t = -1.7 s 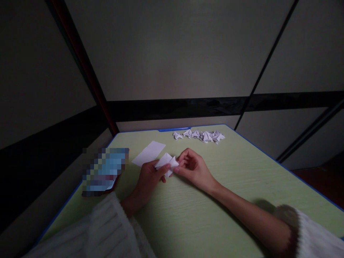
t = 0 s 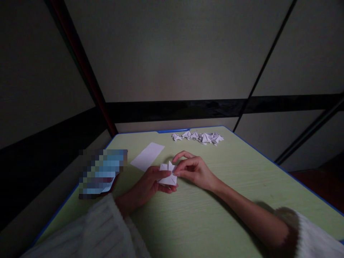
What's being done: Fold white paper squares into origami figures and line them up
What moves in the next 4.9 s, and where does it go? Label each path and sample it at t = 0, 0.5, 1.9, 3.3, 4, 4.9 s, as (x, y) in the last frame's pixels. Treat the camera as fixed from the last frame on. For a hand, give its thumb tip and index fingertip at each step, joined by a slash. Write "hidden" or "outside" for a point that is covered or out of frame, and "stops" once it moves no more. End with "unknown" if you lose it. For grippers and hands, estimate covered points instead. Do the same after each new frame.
right hand: (175, 174)/(174, 175) (173, 168)/(182, 175) (173, 178)/(178, 183) (172, 168)/(176, 172) (174, 173)/(174, 170) (177, 177)/(173, 172)

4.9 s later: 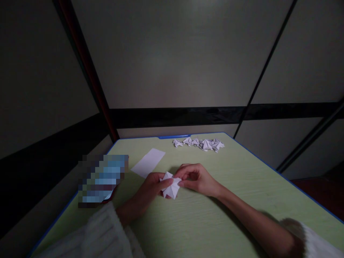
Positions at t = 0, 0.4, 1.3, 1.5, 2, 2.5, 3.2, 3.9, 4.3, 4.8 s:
folded white origami paper: (170, 185) (171, 189) (170, 185) (169, 185) (170, 188) (166, 177) (167, 179) (167, 182) (168, 182) (166, 180)
left hand: (176, 180)/(176, 186) (177, 184)/(176, 192) (176, 182)/(174, 190) (176, 181)/(174, 191) (176, 184)/(174, 191) (172, 174)/(171, 180) (174, 180)/(174, 180) (175, 180)/(175, 184) (175, 181)/(176, 185) (174, 179)/(173, 181)
right hand: (178, 185)/(174, 180) (178, 188)/(177, 186) (174, 178)/(176, 180) (175, 178)/(176, 180) (173, 182)/(180, 187) (173, 181)/(178, 176) (172, 180)/(174, 180) (175, 182)/(175, 184) (176, 183)/(175, 186) (176, 176)/(180, 179)

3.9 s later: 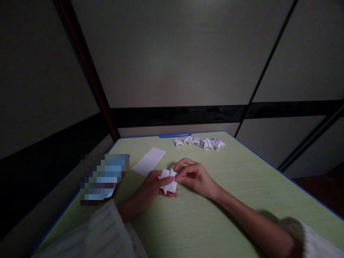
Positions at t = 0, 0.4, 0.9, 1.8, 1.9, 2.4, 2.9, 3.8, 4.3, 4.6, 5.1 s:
folded white origami paper: (168, 181) (169, 181) (166, 179) (168, 177) (168, 177) (167, 179) (169, 179) (173, 189) (169, 177) (172, 170) (167, 168)
left hand: (175, 178)/(176, 182) (176, 180)/(176, 183) (175, 177)/(174, 179) (174, 175)/(176, 178) (174, 175)/(175, 178) (175, 176)/(174, 181) (175, 178)/(177, 179) (180, 189)/(180, 193) (176, 178)/(176, 181) (170, 174)/(172, 171) (170, 172)/(171, 169)
right hand: (176, 181)/(175, 182) (177, 181)/(176, 184) (177, 175)/(181, 178) (178, 180)/(180, 182) (177, 180)/(180, 182) (173, 177)/(180, 181) (173, 177)/(180, 183) (174, 179)/(181, 185) (174, 181)/(177, 178) (179, 171)/(178, 172) (182, 170)/(179, 164)

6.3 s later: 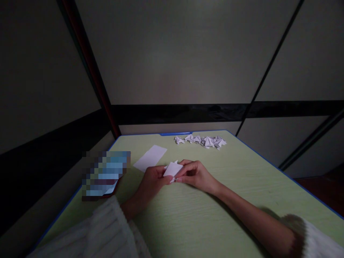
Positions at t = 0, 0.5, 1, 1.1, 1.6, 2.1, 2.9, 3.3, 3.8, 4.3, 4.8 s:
left hand: (175, 178)/(178, 176) (177, 178)/(179, 169) (178, 179)/(178, 170) (177, 178)/(178, 171) (174, 174)/(174, 166) (174, 176)/(175, 165) (177, 181)/(173, 165) (178, 180)/(173, 162) (179, 180)/(171, 165) (179, 183)/(174, 178) (173, 173)/(171, 174)
right hand: (176, 182)/(175, 179) (175, 176)/(176, 177) (174, 174)/(178, 177) (173, 174)/(178, 177) (174, 175)/(180, 171) (174, 176)/(181, 178) (173, 186)/(174, 184) (177, 185)/(174, 183) (174, 181)/(176, 176) (174, 179)/(178, 174) (175, 172)/(178, 176)

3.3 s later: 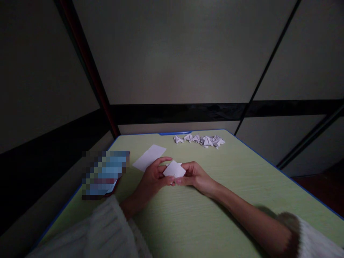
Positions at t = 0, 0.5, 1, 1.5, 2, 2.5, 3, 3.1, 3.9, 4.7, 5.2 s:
folded white origami paper: (174, 171) (175, 174) (175, 174) (173, 175) (174, 177) (175, 174) (175, 171) (175, 171) (178, 172) (178, 175) (179, 177)
left hand: (176, 179)/(172, 161) (178, 179)/(170, 164) (177, 182)/(173, 177) (172, 173)/(170, 174) (172, 174)/(172, 176) (172, 172)/(176, 168) (170, 171)/(176, 168) (170, 172)/(176, 168) (173, 174)/(178, 169) (175, 176)/(175, 172) (175, 175)/(175, 174)
right hand: (175, 184)/(173, 182) (172, 180)/(174, 175) (172, 178)/(176, 173) (173, 171)/(176, 175) (176, 169)/(177, 175) (179, 166)/(179, 172) (174, 173)/(176, 168) (172, 181)/(175, 169) (177, 166)/(176, 171) (175, 167)/(177, 174) (177, 166)/(179, 175)

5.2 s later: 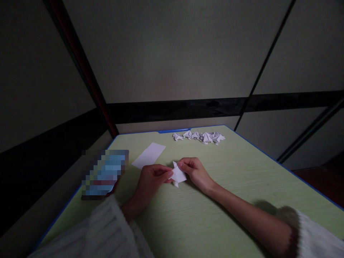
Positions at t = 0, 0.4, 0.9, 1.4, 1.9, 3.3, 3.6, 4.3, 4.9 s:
folded white origami paper: (178, 174) (177, 174) (179, 174) (178, 177) (174, 177) (171, 168) (171, 169) (172, 172) (168, 172)
left hand: (175, 172)/(174, 171) (174, 172)/(172, 169) (177, 173)/(176, 179) (175, 174)/(174, 185) (171, 173)/(169, 186) (166, 162)/(167, 165) (167, 163)/(169, 164) (169, 164)/(171, 168) (166, 162)/(165, 175)
right hand: (176, 163)/(179, 173) (173, 166)/(177, 172) (172, 172)/(177, 174) (176, 165)/(180, 176) (171, 169)/(173, 172) (171, 172)/(176, 166) (174, 167)/(172, 164) (176, 170)/(171, 171) (175, 166)/(173, 167)

